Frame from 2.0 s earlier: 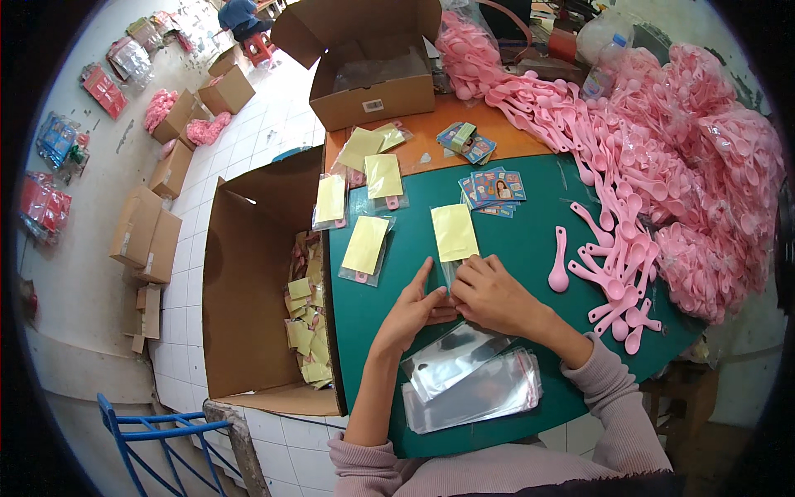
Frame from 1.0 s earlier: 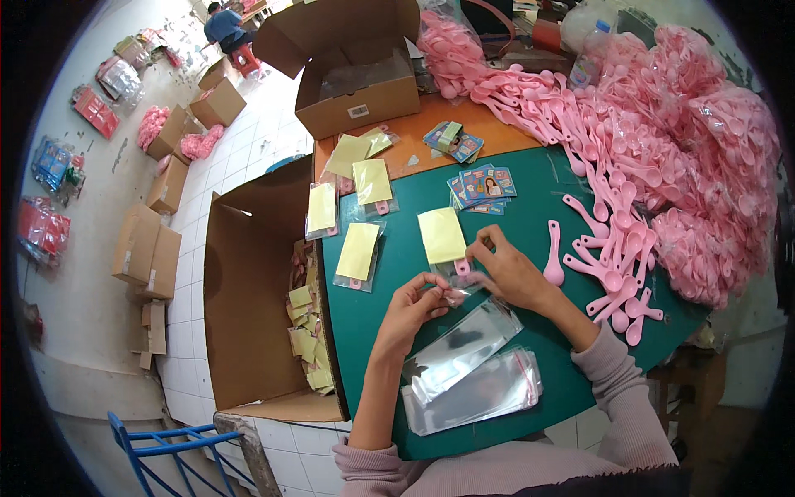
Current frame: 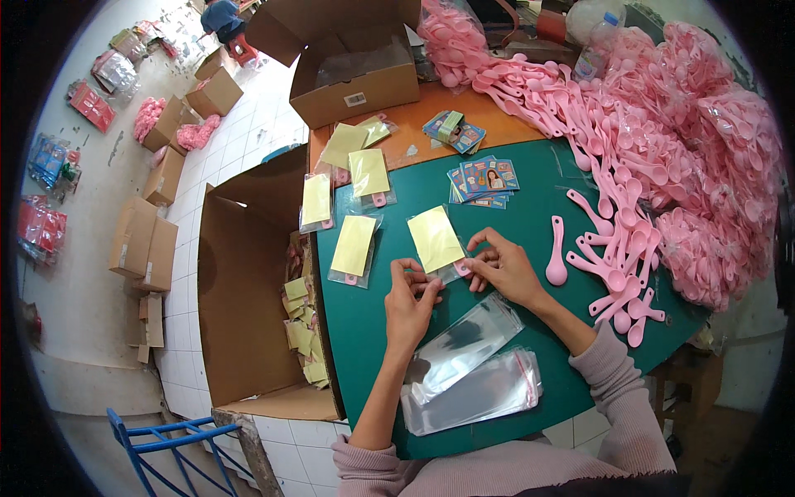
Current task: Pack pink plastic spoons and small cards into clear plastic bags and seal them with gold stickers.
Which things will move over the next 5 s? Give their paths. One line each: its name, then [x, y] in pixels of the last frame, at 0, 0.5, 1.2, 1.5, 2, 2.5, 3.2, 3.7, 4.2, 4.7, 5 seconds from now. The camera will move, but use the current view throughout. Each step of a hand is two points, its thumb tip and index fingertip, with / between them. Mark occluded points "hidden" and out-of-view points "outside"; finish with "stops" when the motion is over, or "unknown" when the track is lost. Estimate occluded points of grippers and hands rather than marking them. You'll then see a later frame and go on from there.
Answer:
clear packet with yellow card and pink spoon: [437, 244] [438, 240] [339, 212] stops
pink plastic spoon: [556, 252] [556, 252] [556, 252] [556, 252] [522, 254] [492, 247] [477, 262] [444, 299] [443, 303] [442, 307] [440, 310]
clear plastic bag: [466, 344] [466, 344] [466, 344] [478, 340] [463, 327] [458, 323] [453, 300] [446, 291] [447, 294] [452, 300] [450, 302]
picture card with yellow back: [492, 176] [492, 176] [492, 176] [492, 176] [492, 176] [492, 176] [492, 176] [497, 174] [504, 185] [510, 219] [499, 240]
left hand: [435, 278]/[423, 271] [440, 281]/[427, 254] [394, 253]/[379, 233] [484, 314]/[476, 297] [468, 291]/[460, 286] [467, 281]/[462, 269] [470, 259]/[479, 265] [455, 241]/[471, 252] [459, 249]/[475, 256] [464, 251]/[479, 263] [463, 258]/[471, 271]
right hand: [468, 262]/[470, 252] [467, 261]/[462, 238] [500, 172]/[504, 159] [524, 198]/[536, 180] [522, 210]/[516, 203] [521, 206]/[516, 198] [510, 218]/[505, 220] [508, 173]/[512, 160] [523, 173]/[522, 165] [528, 206]/[523, 197] [516, 222]/[510, 209]

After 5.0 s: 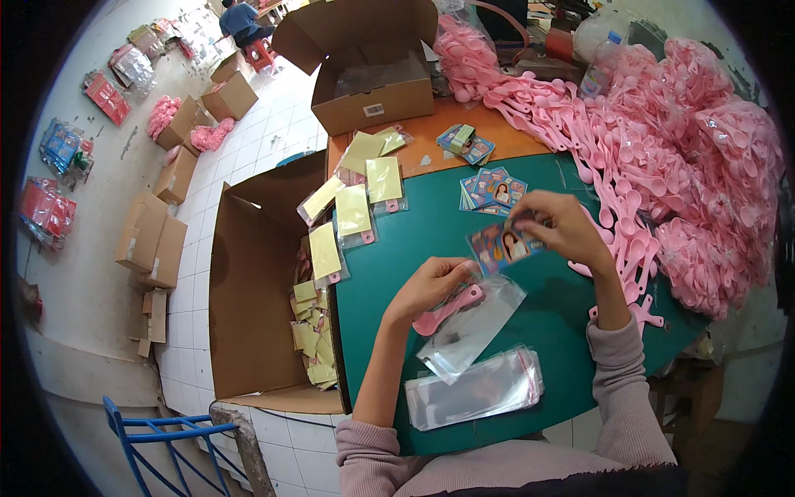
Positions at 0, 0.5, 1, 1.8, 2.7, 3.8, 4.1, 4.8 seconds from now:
clear plastic bag: [458, 298] [460, 300] [472, 300] [477, 297] [482, 249] [464, 256] stops
picture card with yellow back: [504, 245] [513, 267] [498, 282] [492, 289] [482, 237] [464, 250] stops
left hand: [470, 261]/[478, 274] [473, 265]/[479, 280] [482, 269]/[485, 248] [486, 271]/[475, 239] [454, 258]/[474, 270] [450, 284]/[466, 299] [448, 280]/[467, 285] [452, 291]/[450, 283]
right hand: [520, 227]/[515, 215] [524, 250]/[522, 238] [513, 254]/[515, 256] [495, 276]/[487, 260] [488, 265]/[478, 263] [461, 315]/[468, 306] [572, 216]/[571, 204] [490, 277]/[491, 270]

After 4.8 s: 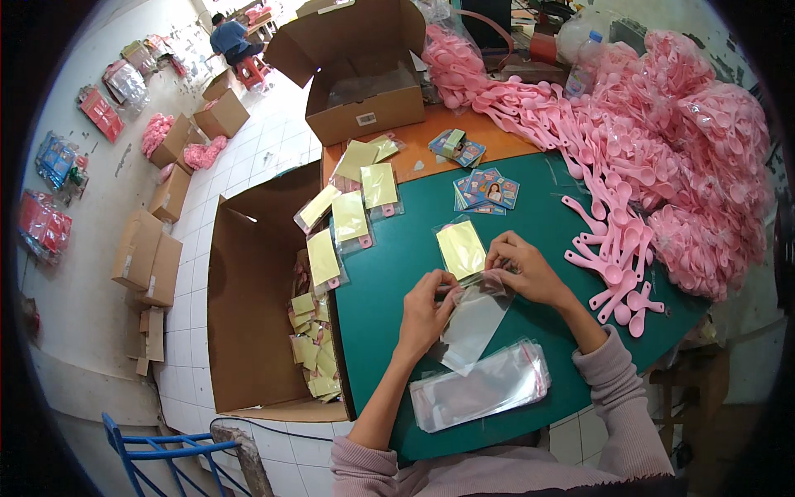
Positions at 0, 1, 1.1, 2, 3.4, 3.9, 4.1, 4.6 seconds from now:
clear plastic bag: [462, 253] [461, 253] [459, 251] [381, 240] stops
picture card with yellow back: [461, 250] [461, 253] [459, 251] [381, 240] stops
pink plastic spoon: [585, 217] [585, 217] [585, 217] [575, 207] [484, 247] [447, 283] stops
clear plastic bag: [472, 326] [472, 326] [472, 326] [484, 295] [467, 277] [458, 270] stops
left hand: [454, 292]/[451, 284] [449, 275]/[445, 259] [445, 273]/[439, 255] [449, 289]/[446, 268] [471, 246]/[468, 232] [451, 238]/[463, 247] [453, 232]/[468, 239] [447, 232]/[464, 239]
right hand: [490, 275]/[491, 268] [481, 265]/[476, 247] [480, 265]/[474, 247] [573, 210]/[573, 197] [501, 210]/[503, 201] [498, 198]/[475, 207] [517, 191]/[526, 181] [516, 190]/[509, 183]

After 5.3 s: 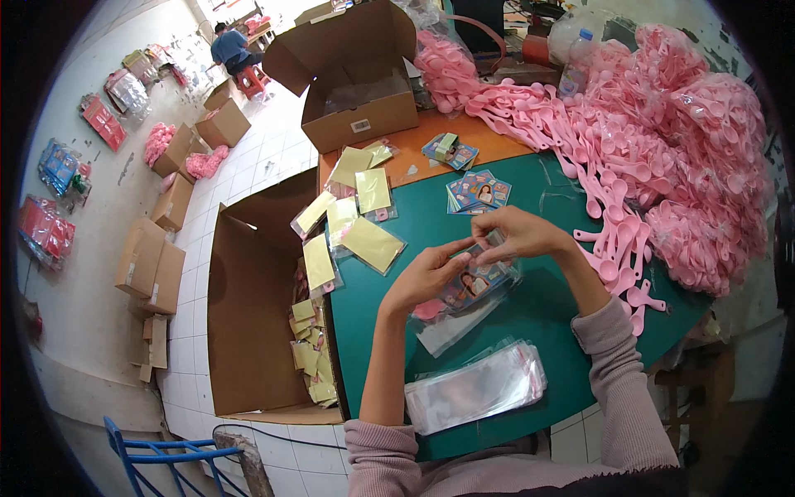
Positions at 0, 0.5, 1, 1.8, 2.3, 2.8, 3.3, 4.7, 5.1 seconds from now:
pink plastic spoon: [435, 306] [444, 301] [461, 297] hidden hidden [475, 266] [481, 262] hidden hidden
clear plastic bag: [456, 288] [461, 283] [464, 285] [463, 247] [463, 246] [463, 241] [467, 242] [372, 216] [370, 215]
picture card with yellow back: [473, 281] [494, 252] [472, 274] [461, 233] [463, 236] [464, 232] [466, 233] [370, 215] [367, 214]
clear plastic bag: [457, 323] [457, 323] [457, 323] [457, 323] [457, 323] [457, 323] [457, 323] [457, 323] [474, 299]
left hand: [469, 254]/[472, 238] [465, 255]/[466, 234] [468, 254]/[452, 224] [448, 268]/[440, 251] [443, 277]/[436, 257] [448, 267]/[448, 249] [452, 278]/[459, 266] [375, 242]/[359, 224] [471, 278]/[467, 267]
right hand: [480, 264]/[488, 246] [504, 237]/[503, 223] [489, 267]/[497, 253] [478, 285]/[470, 267] [461, 300]/[463, 291] [544, 209]/[542, 199] [488, 273]/[490, 263] [573, 246]/[571, 231] [566, 246]/[564, 237]

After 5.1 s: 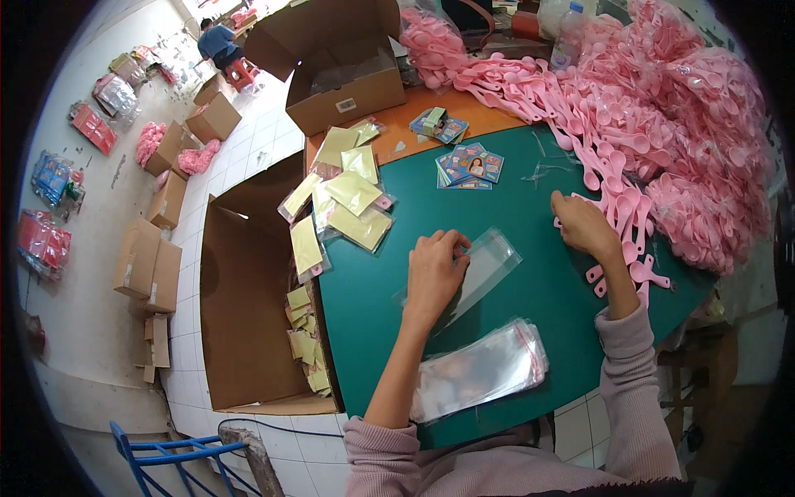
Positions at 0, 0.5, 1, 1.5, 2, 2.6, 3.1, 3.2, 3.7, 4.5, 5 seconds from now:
pink plastic spoon: [563, 221] [516, 229] [495, 222] [455, 256] [449, 275] [447, 274] [447, 283] [446, 282] [449, 289] [479, 229] [474, 238]
clear plastic bag: [466, 276] [449, 271] [452, 266] [449, 261] [452, 252] [449, 255] [454, 266] [454, 265] [463, 274] [485, 217] [458, 223]
picture card with yellow back: [477, 165] [477, 165] [477, 165] [477, 165] [482, 160] [500, 213] [498, 221] [501, 217] [482, 264] [480, 209] [453, 217]
left hand: [464, 256]/[460, 244] [447, 243]/[443, 239] [461, 240]/[455, 229] [456, 222]/[472, 229] [451, 218]/[465, 221] [448, 221]/[464, 225] [459, 229]/[468, 237] [460, 229]/[469, 238] [474, 234]/[474, 218] [446, 233]/[437, 212] [436, 219]/[427, 214]
right hand: [563, 220]/[561, 211] [526, 190]/[533, 190] [524, 185]/[535, 186] [500, 202]/[478, 205] [493, 168]/[502, 155] [515, 192]/[506, 188] [515, 198]/[507, 194] [516, 198]/[507, 195] [482, 251]/[486, 233] [498, 217]/[517, 216] [479, 230]/[475, 215]

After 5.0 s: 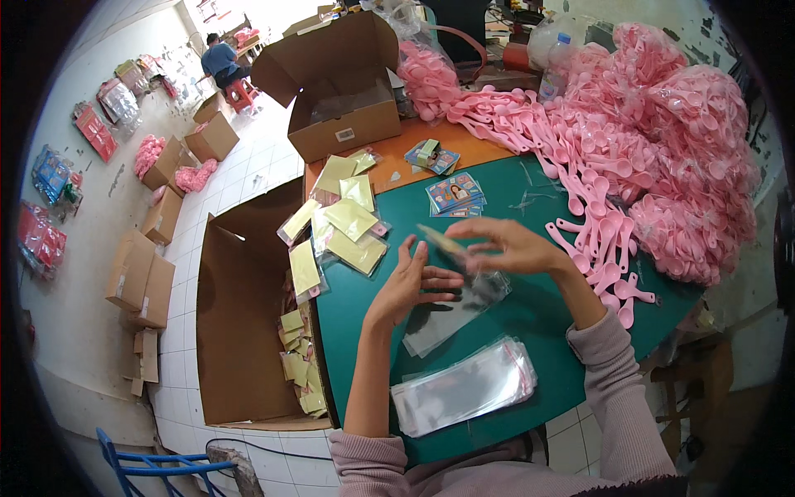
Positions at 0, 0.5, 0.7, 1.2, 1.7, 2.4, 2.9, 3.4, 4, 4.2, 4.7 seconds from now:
pink plastic spoon: [464, 264] [460, 273] [470, 270] hidden hidden [452, 257] [454, 244] [469, 259] [468, 264] [468, 264] [396, 230]
clear plastic bag: [450, 247] [435, 256] [446, 250] [449, 238] [444, 240] [447, 240] [446, 236] [455, 241] [451, 242] [451, 243] [369, 222]
picture card with yellow back: [445, 244] [430, 250] [442, 241] [449, 227] [445, 229] [446, 230] [445, 226] [454, 236] [449, 237] [448, 238] [365, 219]
left hand: [429, 245]/[420, 241] [429, 269]/[390, 232] [443, 266]/[400, 234] [433, 273]/[415, 245] [428, 264]/[418, 236] [425, 258]/[439, 264] [422, 253]/[434, 254] [449, 271]/[444, 272] [446, 270]/[437, 264] [450, 273]/[441, 255] [452, 275]/[439, 255]
right hand: [469, 256]/[465, 241] [456, 253]/[434, 251] [461, 251]/[450, 232] [445, 292]/[446, 280] [453, 301]/[455, 291] [493, 266]/[490, 260] [466, 275]/[471, 229] [482, 262]/[485, 255] [477, 256]/[479, 251] [477, 257]/[472, 246] [549, 241]/[550, 228]

